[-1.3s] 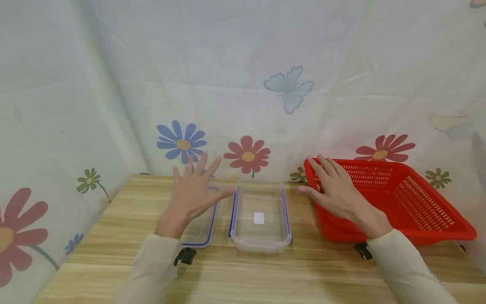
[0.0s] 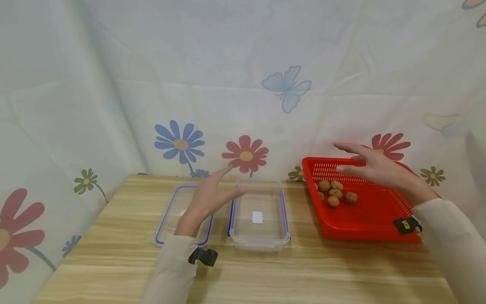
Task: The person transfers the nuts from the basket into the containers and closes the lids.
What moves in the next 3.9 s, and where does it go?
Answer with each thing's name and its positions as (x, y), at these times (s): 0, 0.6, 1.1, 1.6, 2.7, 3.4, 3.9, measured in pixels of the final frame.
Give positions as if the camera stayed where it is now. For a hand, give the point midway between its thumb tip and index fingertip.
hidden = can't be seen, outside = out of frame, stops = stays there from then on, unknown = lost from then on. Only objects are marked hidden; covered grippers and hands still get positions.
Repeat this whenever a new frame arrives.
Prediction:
brown walnut: (351, 198) (351, 198) (351, 198) (351, 198) (348, 198) (347, 188) (338, 173)
left hand: (234, 176) (234, 183) (233, 187) (233, 191) stops
right hand: (329, 157) (335, 163) (337, 172) (339, 182) (337, 196) (337, 186) (329, 171)

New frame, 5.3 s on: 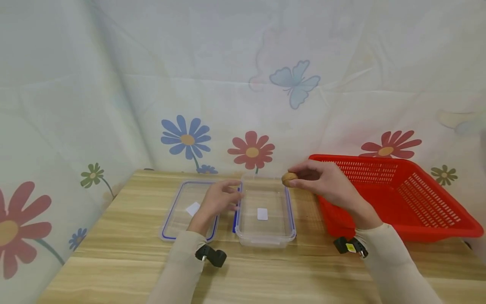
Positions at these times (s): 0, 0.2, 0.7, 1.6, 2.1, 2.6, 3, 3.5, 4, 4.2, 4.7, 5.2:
brown walnut: (289, 179) (280, 186) (264, 201) (250, 225) (249, 229) stops
right hand: (283, 179) (276, 184) (259, 198) (244, 223) (243, 227) (244, 229) (245, 227) (256, 210) (285, 181) (295, 173) (320, 158) (327, 162)

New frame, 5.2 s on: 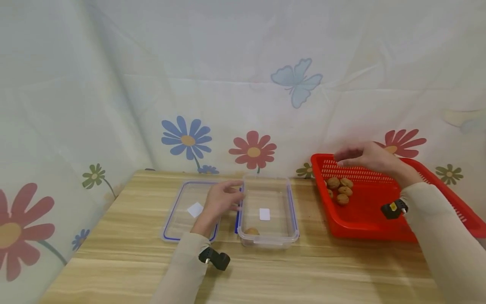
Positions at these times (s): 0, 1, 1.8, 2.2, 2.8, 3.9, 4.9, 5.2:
brown walnut: (342, 199) (342, 199) (341, 203) (338, 191) (338, 168) (289, 196) (265, 229) (264, 231)
right hand: (329, 162) (331, 190) (330, 199) (328, 188) (329, 168) (283, 195) (260, 227) (260, 230)

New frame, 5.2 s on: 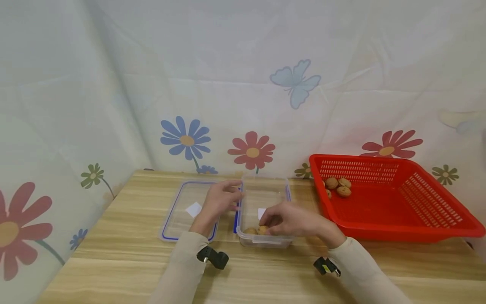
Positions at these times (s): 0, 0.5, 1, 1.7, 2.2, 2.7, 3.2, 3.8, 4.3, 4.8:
right hand: (259, 229) (258, 231) (258, 231) (265, 215) (281, 192) (302, 174) (316, 169) (325, 172) (332, 181) (332, 187)

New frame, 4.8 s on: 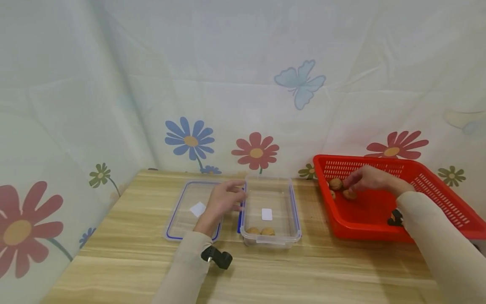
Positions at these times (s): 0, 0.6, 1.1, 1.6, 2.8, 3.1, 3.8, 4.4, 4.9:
brown walnut: (349, 194) (350, 196) (350, 196) (342, 182) (307, 180) (296, 195) (281, 223) (278, 231) (278, 233)
right hand: (336, 187) (338, 192) (338, 192) (334, 180) (301, 180) (289, 194) (275, 221) (273, 230) (271, 232)

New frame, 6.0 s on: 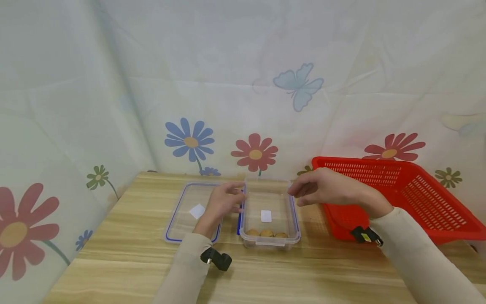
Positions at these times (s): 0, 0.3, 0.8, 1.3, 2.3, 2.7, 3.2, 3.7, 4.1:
brown walnut: (347, 186) (347, 186) (347, 186) (347, 186) (347, 186) (348, 190) (349, 192) (345, 181) (335, 172)
right hand: (288, 199) (300, 184) (317, 170) (327, 169) (335, 180) (334, 186) (336, 187) (333, 178) (326, 171)

